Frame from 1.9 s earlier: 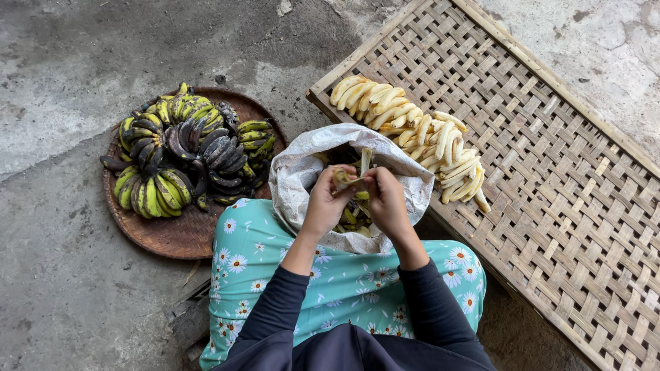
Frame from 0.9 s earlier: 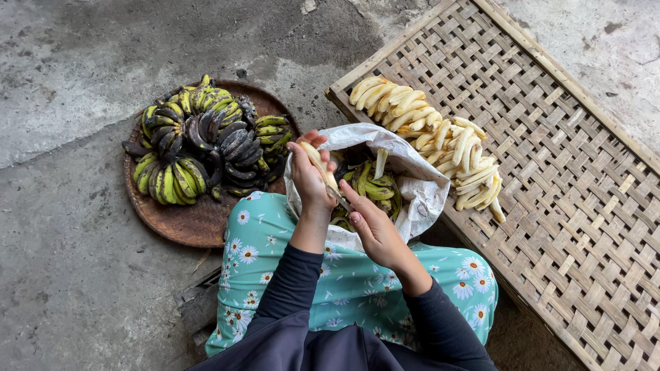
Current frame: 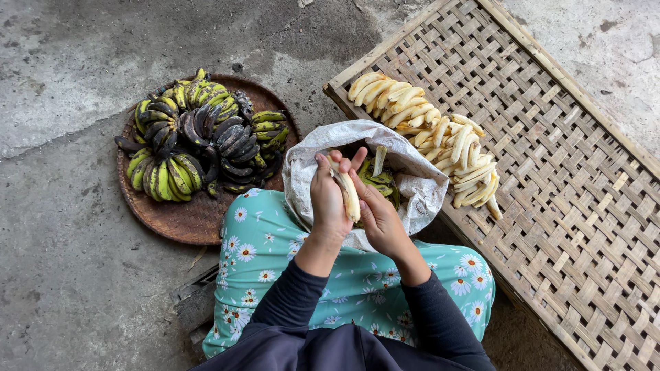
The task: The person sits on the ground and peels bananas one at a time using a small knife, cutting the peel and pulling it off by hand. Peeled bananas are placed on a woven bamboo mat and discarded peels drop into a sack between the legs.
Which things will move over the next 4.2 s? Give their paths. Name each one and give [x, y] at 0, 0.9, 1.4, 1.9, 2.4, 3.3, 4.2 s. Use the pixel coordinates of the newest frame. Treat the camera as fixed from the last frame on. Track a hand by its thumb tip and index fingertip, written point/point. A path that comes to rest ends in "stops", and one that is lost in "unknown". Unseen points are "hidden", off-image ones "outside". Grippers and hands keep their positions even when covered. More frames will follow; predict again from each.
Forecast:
small knife with dark handle: [336, 175] [472, 162] [532, 207] [509, 228] [478, 189] [403, 171] [400, 174]
small yellow-green banana: [348, 191] [450, 195] [519, 214] [510, 215] stops
small dark-spotted green banana: hidden hidden hidden [220, 181] [210, 138] [380, 185] [371, 176]
left hand: [318, 155]/[338, 161] [442, 139]/[463, 131] [197, 163]/[189, 156] [241, 182]/[237, 174] [222, 138]/[203, 122] [374, 183]/[385, 175] [361, 164]/[373, 150]
right hand: [358, 203]/[351, 174] [452, 176]/[448, 174] [512, 197]/[522, 202] [508, 194]/[529, 201] [517, 164]/[529, 147] [413, 166]/[391, 170] [407, 178]/[405, 162]

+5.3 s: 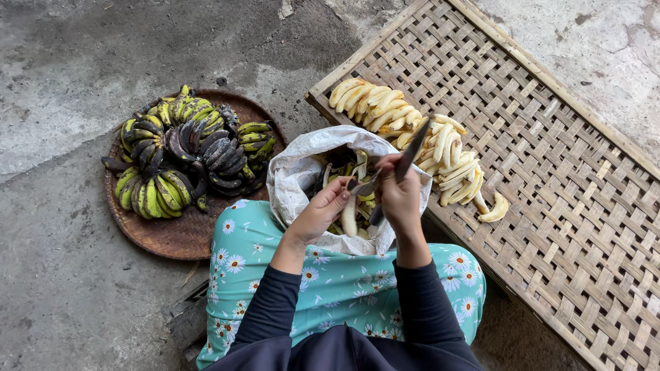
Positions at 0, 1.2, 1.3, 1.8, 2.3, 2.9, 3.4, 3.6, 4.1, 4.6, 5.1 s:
small knife with dark handle: [403, 165] [318, 177] [321, 171] [350, 152] [447, 157] [482, 234] [477, 224] [475, 222] [465, 214] [347, 167] [363, 173]
small dark-spotted green banana: [349, 209] [327, 178] [334, 180] [345, 157] [435, 173] [486, 215] hidden hidden hidden [496, 212] [496, 212]
small green banana with black tip: [201, 202] [201, 202] [201, 202] [201, 202] [201, 202] [201, 202] [201, 202] [206, 202] [207, 191] [337, 160] [351, 176]
left hand: [345, 190]/[356, 180] [303, 149]/[316, 149] [311, 153]/[325, 151] [349, 155]/[358, 139] [373, 134]/[386, 120] [194, 199]/[175, 201] [179, 185]/[172, 190] [197, 183]/[174, 191] [186, 167]/[178, 174] [331, 170]/[328, 147] [358, 189]/[360, 171]
right hand: [385, 163]/[379, 166] [338, 200]/[333, 171] [343, 196]/[338, 167] [365, 185]/[370, 152] [432, 166]/[429, 170] [496, 181]/[512, 187] [497, 180]/[521, 177] [491, 178]/[515, 173] [481, 166]/[509, 159] [355, 185]/[366, 148] [365, 189]/[384, 165]

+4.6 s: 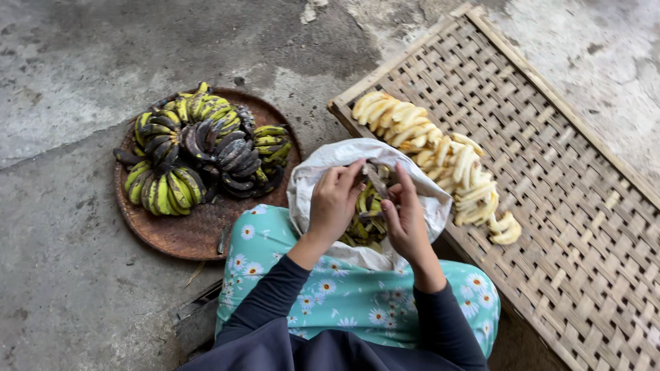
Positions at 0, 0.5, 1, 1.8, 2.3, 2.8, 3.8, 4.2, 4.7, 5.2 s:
small knife with dark handle: [377, 184] [396, 192] [396, 212] [411, 195] [426, 192] [355, 220] [333, 185] [377, 191] [427, 198] [524, 250]
small green banana with black tip: [361, 173] [377, 192] [348, 172] [374, 204] [353, 238] [330, 194] [354, 214] [364, 219] [424, 194] [545, 227]
left hand: [362, 186]/[363, 163] [389, 207]/[393, 190] [360, 184]/[359, 166] [366, 191]/[375, 192] [372, 220]/[370, 192] [303, 171]/[319, 163] [325, 177]/[344, 179] [342, 190]/[363, 184] [405, 175]/[419, 161] [200, 198]/[189, 191]
right hand: [384, 203]/[399, 167] [397, 209]/[418, 186] [404, 193]/[388, 212] [393, 198]/[386, 197] [409, 192]/[402, 192] [363, 232]/[357, 200] [366, 228]/[357, 204] [370, 220]/[363, 192] [415, 202]/[414, 207] [529, 220]/[526, 225]

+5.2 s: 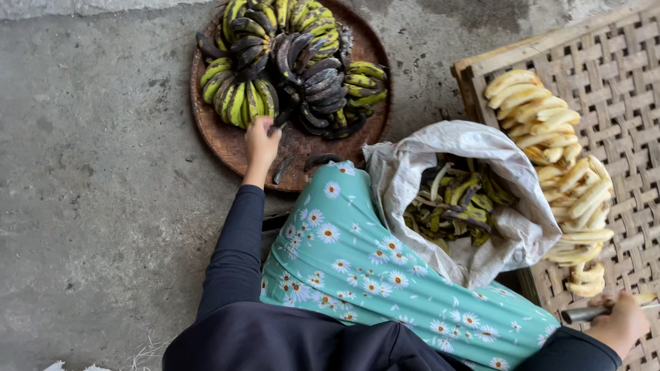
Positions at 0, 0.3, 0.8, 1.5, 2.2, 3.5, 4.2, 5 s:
small knife with dark handle: [600, 310] [576, 301] [590, 300] [588, 300] [464, 218] [534, 215] [476, 237] [501, 209]
small green banana with black tip: [641, 300] [592, 283] [587, 283] stops
curved black-skinned banana: [323, 160] [323, 160] [326, 155] [301, 116] [425, 192] [450, 238] [459, 213] [467, 222]
dark banana stalk piece: [282, 170] [270, 161] [289, 134] stops
left hand: [281, 126]/[272, 115] [285, 167]/[275, 152] [327, 162]/[322, 142] [311, 113]/[308, 109] [459, 209]/[443, 188] [471, 257]/[470, 254] [476, 225]/[489, 199] [480, 234]/[486, 216]
right hand: [627, 286]/[619, 288] [588, 276]/[585, 277] [584, 301]/[592, 291] [656, 291]/outside [465, 239]/[492, 210] [538, 213]/[550, 205] [477, 256]/[512, 217] [502, 234]/[511, 220]

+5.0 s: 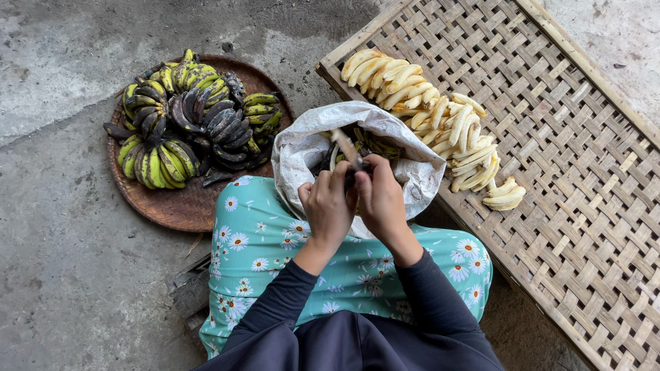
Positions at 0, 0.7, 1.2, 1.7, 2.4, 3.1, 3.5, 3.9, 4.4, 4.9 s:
small knife with dark handle: [351, 154] [358, 171] [387, 166] [406, 163] [356, 161] [380, 149] [374, 144] [322, 190] [316, 188] [314, 166]
curved black-skinned banana: [348, 179] [346, 173] [354, 180] [301, 152] [337, 167] [343, 200] [318, 173] [306, 161] [303, 162] [325, 180]
left hand: [353, 183]/[346, 164] [347, 182]/[345, 163] [354, 186]/[357, 167] [283, 152]/[289, 138] [363, 183]/[348, 161] [358, 187]/[360, 165] [305, 148]/[320, 134] [280, 136]/[292, 133] [270, 134]/[284, 132] [300, 144]/[314, 146]
right hand: [359, 173]/[366, 159] [350, 189]/[359, 169] [371, 167]/[368, 169] [384, 155]/[389, 152] [368, 181]/[367, 168] [391, 172]/[390, 157] [369, 170]/[383, 138] [335, 203]/[324, 170] [332, 203]/[321, 173] [340, 191]/[330, 164]

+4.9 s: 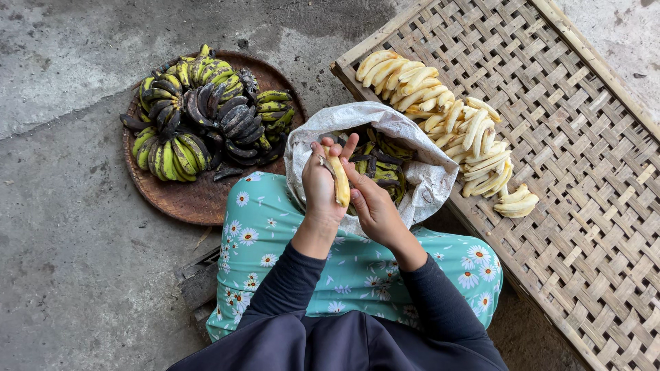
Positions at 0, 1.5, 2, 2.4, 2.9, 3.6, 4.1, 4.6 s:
small knife with dark handle: [328, 165] hidden [541, 218] [518, 236] [512, 204] [371, 161] [384, 155] [408, 168]
curved black-skinned banana: [338, 178] [548, 213] [528, 198] hidden hidden [541, 232] stops
long black-skinned banana: hidden [261, 148] [255, 146] [255, 172] [238, 163] [331, 145] [343, 157] [306, 142]
left hand: [314, 142]/[329, 145] [259, 157]/[254, 145] [259, 145]/[250, 140] [256, 175]/[250, 159] [255, 170]/[256, 167] [341, 155]/[338, 129] [367, 175]/[378, 157] [288, 147]/[288, 120]
right hand: [353, 190]/[344, 164] [552, 216]/[561, 220] [545, 200]/[567, 201] [553, 194]/[573, 197] [547, 170]/[560, 169] [377, 180]/[384, 141] [389, 174]/[391, 162] [410, 147]/[397, 159]

